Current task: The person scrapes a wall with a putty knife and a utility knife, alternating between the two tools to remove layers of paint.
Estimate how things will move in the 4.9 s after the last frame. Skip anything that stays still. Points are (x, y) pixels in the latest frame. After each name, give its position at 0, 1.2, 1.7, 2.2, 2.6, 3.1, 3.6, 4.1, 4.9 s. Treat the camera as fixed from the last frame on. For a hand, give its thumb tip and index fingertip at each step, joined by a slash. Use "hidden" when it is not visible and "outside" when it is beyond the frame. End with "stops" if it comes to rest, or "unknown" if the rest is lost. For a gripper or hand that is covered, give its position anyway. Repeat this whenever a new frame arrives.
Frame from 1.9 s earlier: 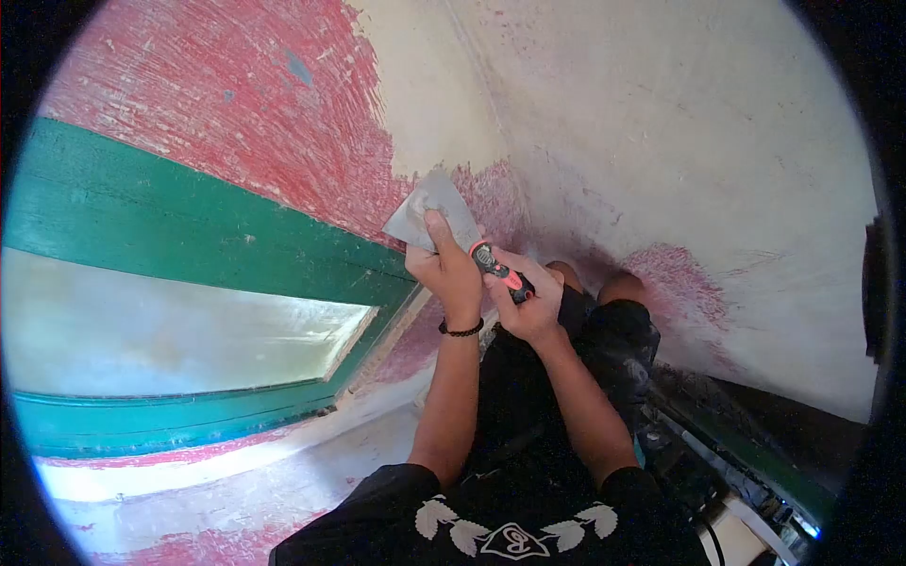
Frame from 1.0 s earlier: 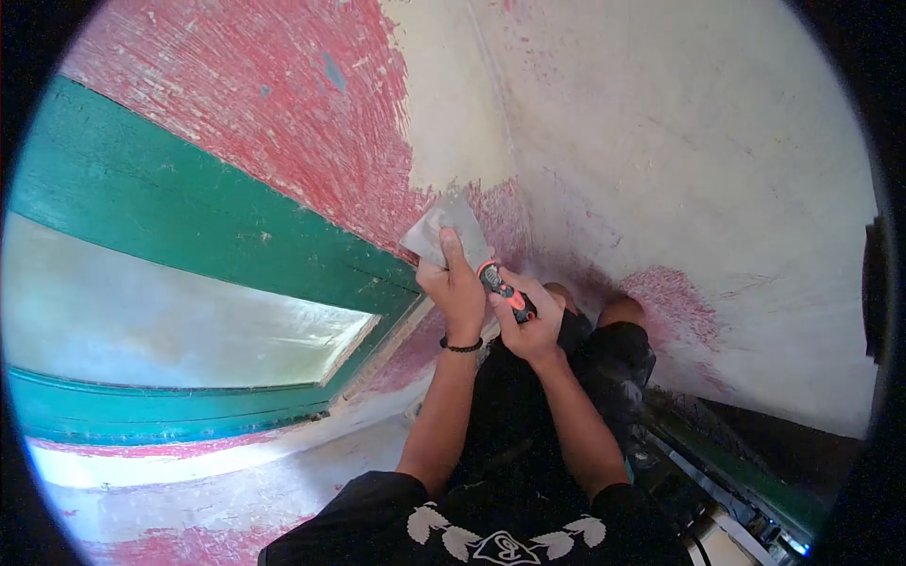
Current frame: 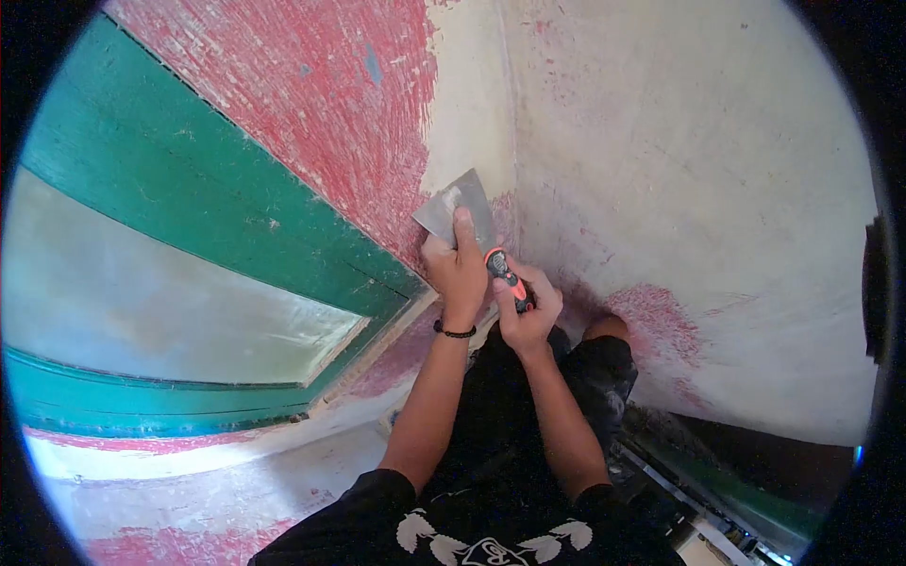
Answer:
putty knife with black and orange handle: (481, 233) (482, 254) (483, 251) (481, 249) (477, 260) (479, 257) (483, 251) (483, 259) (478, 263)
left hand: (459, 212)/(467, 218) (464, 236)/(481, 247) (462, 231)/(474, 235) (456, 230)/(458, 227) (456, 241)/(462, 241) (458, 237)/(462, 235) (459, 228)/(464, 230) (462, 236)/(469, 237) (459, 240)/(466, 239)
right hand: (498, 281)/(509, 263) (501, 297)/(507, 282) (501, 293)/(511, 276) (500, 291)/(509, 274) (496, 302)/(504, 285) (499, 297)/(508, 281) (500, 292)/(508, 275) (499, 298)/(506, 281) (498, 305)/(505, 286)

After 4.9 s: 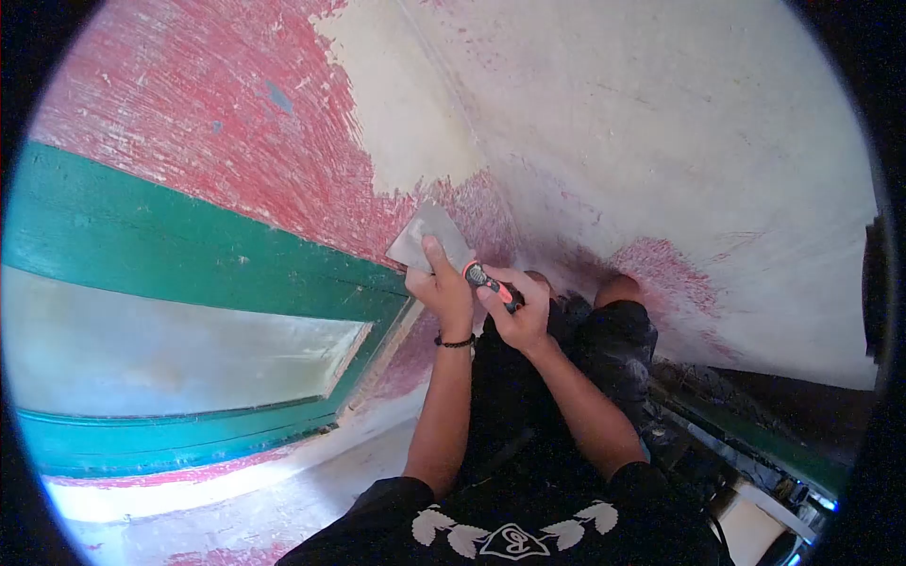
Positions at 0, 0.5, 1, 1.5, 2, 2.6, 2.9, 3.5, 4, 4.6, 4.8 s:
putty knife with black and orange handle: (454, 250) (454, 251) (454, 239) (454, 238) (461, 220) (458, 211) (454, 237) (454, 239) (453, 241) (455, 216) (448, 245)
left hand: (429, 232)/(441, 228) (426, 232)/(435, 228) (423, 220)/(435, 220) (426, 222)/(441, 225) (430, 207)/(445, 210) (428, 195)/(437, 193) (426, 221)/(439, 220) (428, 220)/(439, 218) (427, 224)/(438, 219) (423, 198)/(438, 196) (421, 226)/(433, 221)
right hand: (483, 289)/(487, 269) (479, 287)/(484, 270) (480, 277)/(482, 261) (481, 279)/(482, 263) (489, 265)/(490, 249) (485, 255)/(487, 237) (483, 274)/(483, 258) (483, 276)/(485, 258) (483, 277)/(483, 259) (484, 258)/(484, 239) (478, 284)/(477, 267)

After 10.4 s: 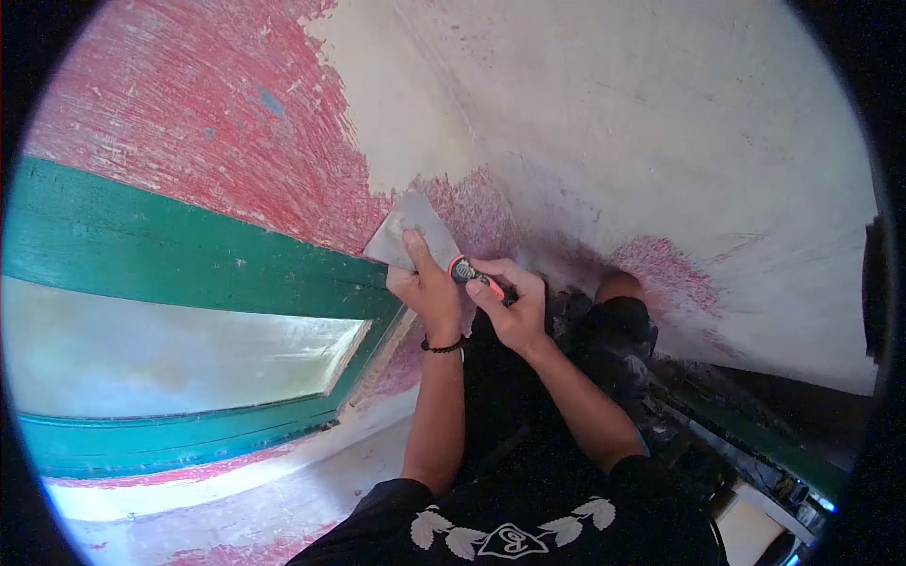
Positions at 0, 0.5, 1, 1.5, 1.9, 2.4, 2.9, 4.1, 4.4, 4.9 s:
left hand: (409, 233)/(421, 228) (407, 232)/(420, 232) (409, 225)/(418, 222) (410, 232)/(421, 228) (409, 231)/(421, 228) (410, 234)/(420, 229) (411, 232)/(422, 228) (410, 226)/(426, 230) (409, 226)/(424, 228) (419, 233)/(435, 239)

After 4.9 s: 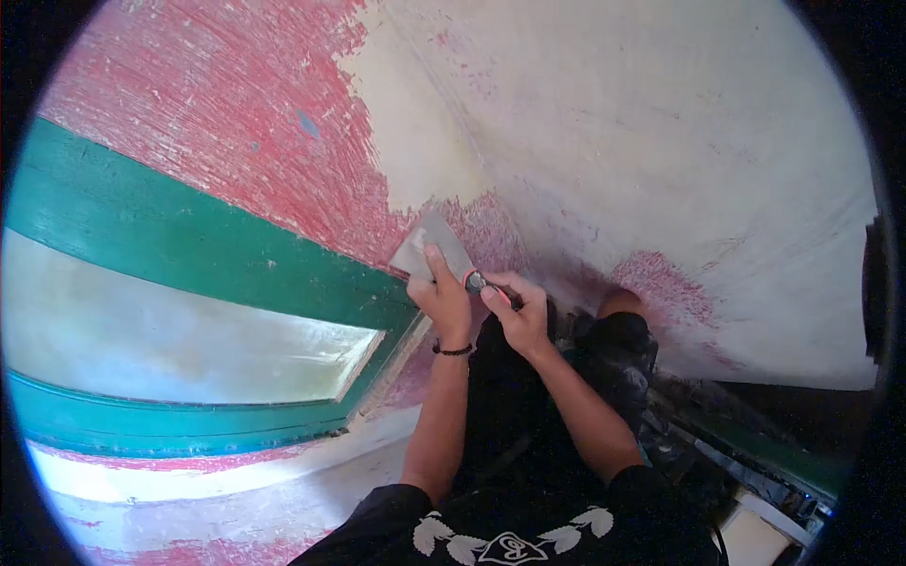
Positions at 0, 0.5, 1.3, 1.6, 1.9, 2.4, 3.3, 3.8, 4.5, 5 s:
putty knife with black and orange handle: (457, 260) (465, 267) (463, 266) (461, 263) (461, 264) (460, 261) (464, 265) (461, 229) (466, 260) (469, 264)
left hand: (431, 247)/(446, 255) (439, 253)/(452, 256) (436, 254)/(450, 255) (433, 250)/(450, 253) (434, 252)/(451, 256) (433, 247)/(448, 250) (434, 250)/(444, 246) (433, 209)/(443, 213) (438, 241)/(448, 241) (443, 246)/(449, 246)
right hand: (486, 291)/(483, 279) (490, 294)/(489, 273) (488, 292)/(487, 271) (488, 291)/(485, 270) (487, 291)/(486, 271) (490, 285)/(483, 270) (493, 288)/(486, 275) (493, 259)/(484, 246) (493, 283)/(484, 271) (498, 286)/(488, 273)

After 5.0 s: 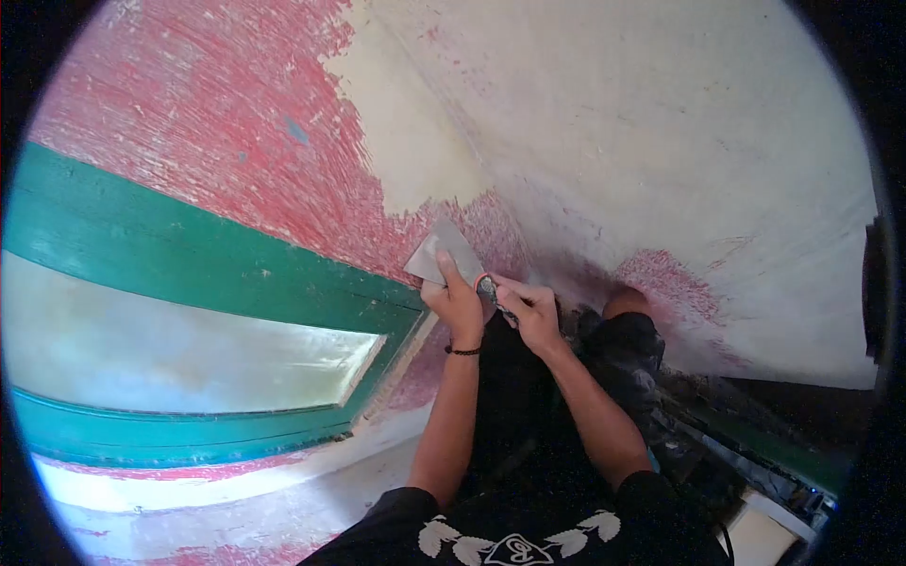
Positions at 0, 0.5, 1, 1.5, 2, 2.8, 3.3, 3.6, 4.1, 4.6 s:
putty knife with black and orange handle: (469, 266) (466, 256) (458, 258) (450, 259) (458, 271) (453, 274) (454, 268) (450, 275) (449, 267) (429, 232)
left hand: (441, 249)/(448, 248) (438, 240)/(456, 245) (428, 246)/(442, 243) (423, 246)/(437, 243) (432, 259)/(448, 261) (425, 262)/(441, 260) (426, 259)/(446, 264) (420, 262)/(441, 265) (418, 254)/(440, 262) (396, 226)/(417, 217)
right hand: (499, 288)/(489, 275) (496, 278)/(488, 266) (490, 289)/(486, 268) (483, 291)/(478, 269) (491, 298)/(486, 279) (485, 296)/(481, 276) (486, 296)/(483, 275) (480, 301)/(475, 279) (482, 298)/(476, 276) (471, 255)/(466, 235)

